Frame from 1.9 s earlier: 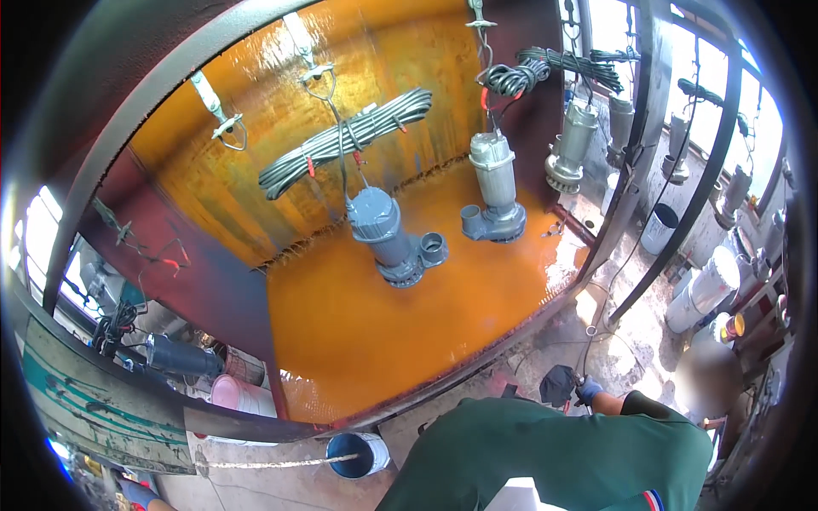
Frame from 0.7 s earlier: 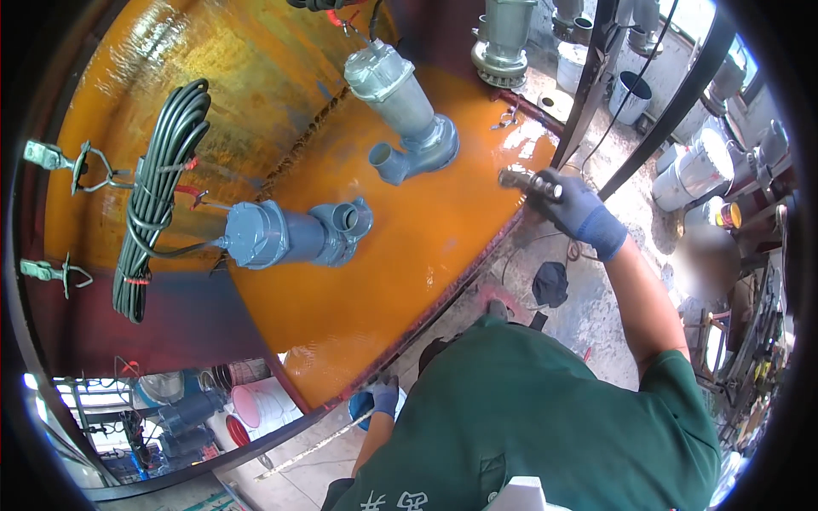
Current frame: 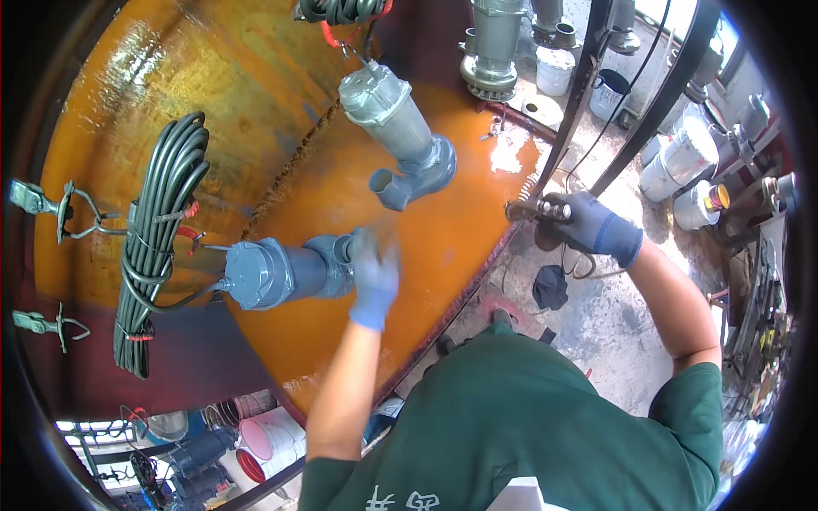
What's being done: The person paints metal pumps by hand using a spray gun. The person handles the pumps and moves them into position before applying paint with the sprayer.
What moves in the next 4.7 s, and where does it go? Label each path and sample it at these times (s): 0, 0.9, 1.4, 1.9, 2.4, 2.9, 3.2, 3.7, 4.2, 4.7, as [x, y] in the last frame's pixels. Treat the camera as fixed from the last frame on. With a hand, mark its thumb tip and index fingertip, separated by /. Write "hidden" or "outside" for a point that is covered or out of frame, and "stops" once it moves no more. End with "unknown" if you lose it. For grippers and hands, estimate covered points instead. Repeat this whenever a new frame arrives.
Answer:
metal spray gun: [537, 212] [508, 151] [494, 139] [508, 155] [510, 167] [500, 219] [528, 202] [533, 200] [511, 213] [541, 210]
metal pump with side outlet: [400, 133] [407, 135] [405, 137] [399, 136] [396, 139] [401, 137] [398, 138] [411, 137] [410, 139] [428, 142]
coiled black power cable: [340, 9] [340, 9] [340, 9] [340, 9] [291, 32] [326, 35] [289, 61] [388, 27] [388, 20] [298, 23]
left hand: [392, 241]/[386, 225] [389, 97]/[362, 81] [389, 100]/[357, 81] [367, 109]/[354, 79] [368, 89]/[352, 82] [362, 92]/[365, 78] [339, 101]/[334, 96] [374, 127]/[362, 113] [368, 132]/[351, 115] [257, 84]/[237, 62]
right hand: [548, 226]/[544, 213] [508, 165]/[516, 163] [495, 153]/[506, 148] [510, 166]/[518, 165] [514, 181]/[526, 171] [503, 236]/[510, 224] [529, 216]/[532, 209] [530, 216]/[538, 208] [516, 232]/[522, 224] [542, 222]/[547, 214]

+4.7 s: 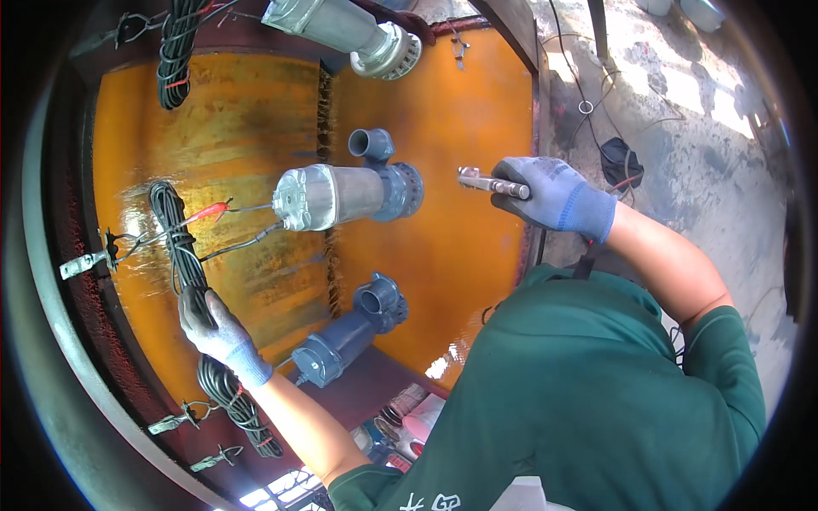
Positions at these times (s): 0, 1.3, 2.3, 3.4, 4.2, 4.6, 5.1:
metal spray gun: [492, 185] [421, 143] [412, 207] [465, 170] [474, 217] [473, 194] [476, 180]
metal pump with side outlet: [349, 193] [335, 198] [350, 210] [325, 206] [334, 203] [337, 201] [341, 196]
coiled black power cable: [180, 253] [180, 241] [175, 169] [182, 208] stops
left hand: [206, 295]/[186, 291] [206, 283]/[185, 276] [180, 245]/[175, 234] [162, 266]/[155, 252] [159, 272]/[156, 256] [162, 277]/[158, 260] [165, 288]/[159, 272]
right hand: [498, 201]/[504, 181] [431, 154]/[437, 134] [437, 222]/[446, 200] [472, 193]/[475, 181] [488, 232]/[492, 216] [484, 222]/[486, 202] [482, 188]/[490, 180]

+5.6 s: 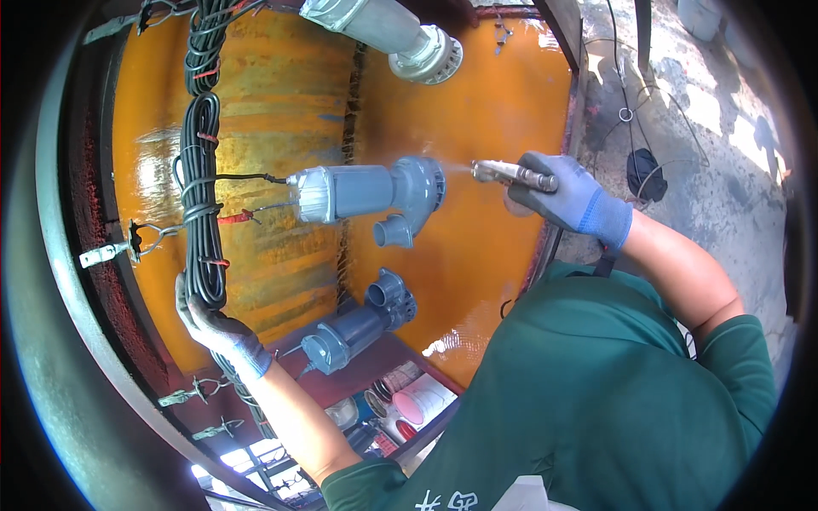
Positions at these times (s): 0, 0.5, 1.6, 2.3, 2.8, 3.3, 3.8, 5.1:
metal spray gun: [514, 175] [499, 174] [506, 185] [514, 162] [509, 194] [524, 153] [524, 183] [519, 172]
coiled black power cable: [202, 198] [207, 209] [213, 200] [217, 198] [214, 203] [221, 247] [225, 287] [223, 280]
left hand: [185, 299]/[180, 275] [196, 318]/[185, 300] [208, 236]/[181, 221] [215, 229]/[187, 217] [213, 235]/[185, 225] [196, 251]/[210, 221] [197, 336]/[190, 299] [225, 340]/[215, 320]
right hand: [514, 194]/[525, 187] [504, 193]/[513, 181] [514, 206]/[517, 195] [516, 180]/[521, 174] [519, 201]/[523, 194] [528, 172]/[529, 166] [533, 196]/[533, 186] [523, 181]/[526, 176]

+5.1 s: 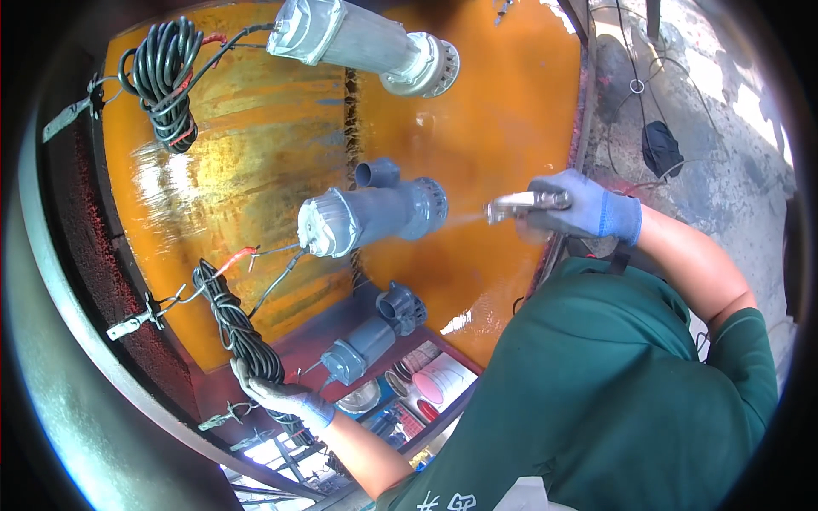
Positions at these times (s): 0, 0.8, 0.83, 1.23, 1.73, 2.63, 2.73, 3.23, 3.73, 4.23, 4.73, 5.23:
metal spray gun: [527, 204] [531, 186] [535, 199] [532, 226] [527, 213] [532, 222] [527, 201] [508, 228] [517, 260] [496, 239] [491, 176] [477, 212]
metal pump with side outlet: [374, 213] [376, 220] [376, 219] [378, 221] [377, 224] [378, 235] [377, 236] [380, 243] [385, 241] [387, 241] [374, 248] [370, 254]
coiled black power cable: [238, 326] [235, 323] [235, 322] [233, 318] [223, 297] [213, 280] [212, 281] [208, 274] [214, 270] [216, 269] [209, 255] [205, 256]
left hand: [250, 384]/[237, 362] [252, 376]/[242, 360] [253, 375]/[242, 359] [252, 368]/[241, 355] [234, 341]/[232, 339] [217, 334]/[231, 323] [215, 333]/[226, 327] [211, 319]/[229, 310] [222, 311]/[239, 303] [219, 317]/[234, 304] [232, 338]/[214, 339] [198, 297]/[175, 282]
right hand: [531, 218]/[535, 207] [542, 216]/[541, 202] [542, 220]/[541, 205] [546, 245]/[548, 232] [541, 237]/[545, 221] [547, 234]/[553, 217] [538, 220]/[542, 204] [524, 242]/[525, 222] [532, 264]/[537, 248] [513, 260]/[520, 239] [503, 197]/[507, 176] [491, 228]/[492, 206]

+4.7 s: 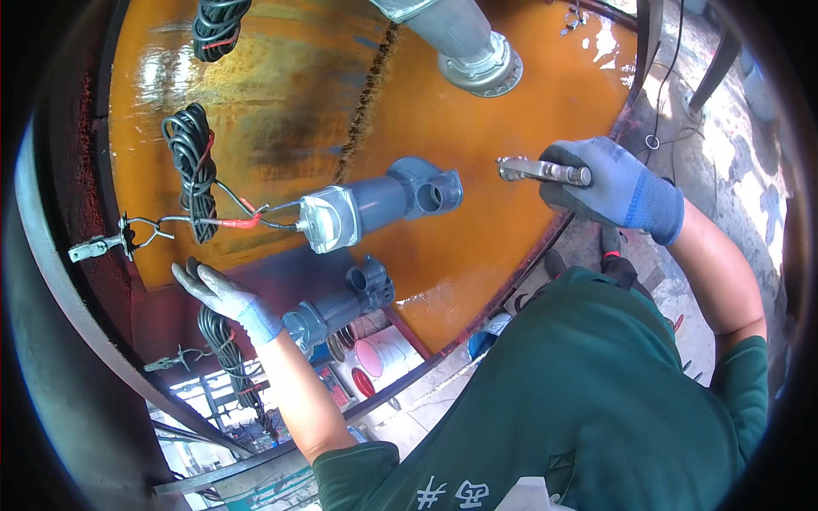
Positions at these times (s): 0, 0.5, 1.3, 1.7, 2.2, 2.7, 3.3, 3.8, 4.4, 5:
metal spray gun: [542, 171] [512, 201] [490, 166] [428, 194] [387, 135] [405, 128] [390, 139] [402, 78] [322, 203] [278, 276]
metal pump with side outlet: [377, 204] [386, 189] [313, 236] [261, 289] [232, 337] [280, 283] [241, 317] [283, 289] [271, 318] [290, 306]
coiled black power cable: [194, 166] [198, 158] [190, 207] [177, 241] [160, 300] [195, 266] [171, 375] [183, 339] [187, 350] [195, 299]
left hand: [197, 267]/[175, 265] [173, 211]/[150, 188] [160, 224]/[161, 189] [172, 255]/[184, 219] [201, 309]/[188, 284] [211, 324]/[201, 306] [225, 341]/[210, 313] [233, 341]/[224, 322] [236, 335]/[231, 316] [227, 303]/[221, 293]
right hand: [549, 196]/[556, 177] [522, 221]/[527, 200] [503, 194]/[508, 176] [445, 208]/[449, 182] [397, 160]/[402, 133] [424, 149]/[420, 129] [410, 149]/[394, 110] [431, 108]/[418, 81] [356, 241]/[327, 191] [304, 308]/[297, 277]

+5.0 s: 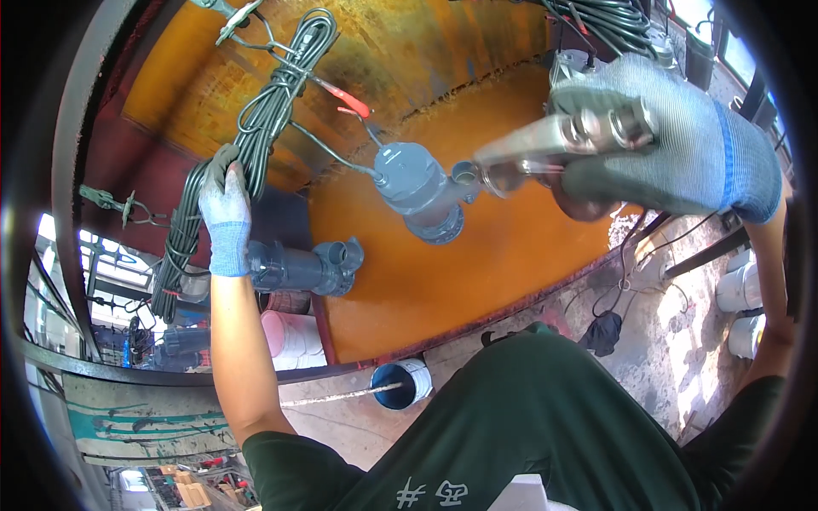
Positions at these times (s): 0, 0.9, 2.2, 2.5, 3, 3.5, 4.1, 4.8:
metal spray gun: [560, 147] [588, 237] [523, 328] [565, 209] [517, 107] [496, 215] [460, 85] [532, 223]
metal pump with side outlet: [422, 193] [426, 214] [411, 220] [403, 202] stops
coiled black power cable: [280, 100] [306, 75] [297, 79] [340, 64] [340, 64] [340, 64] [340, 64] [351, 82]
left hand: [231, 166]/[231, 151] [245, 119]/[251, 105] [237, 119]/[235, 102] [227, 176]/[232, 164] [406, 385]/[407, 381] [357, 331]/[359, 326] [255, 72]/[264, 34] [308, 72]/[309, 47]
right hand: [585, 186]/[565, 163] [603, 260]/[582, 220] [544, 341]/[548, 311] [568, 251]/[557, 221] [541, 153]/[534, 126] [520, 225]/[521, 203] [478, 113]/[473, 97] [537, 237]/[535, 232]

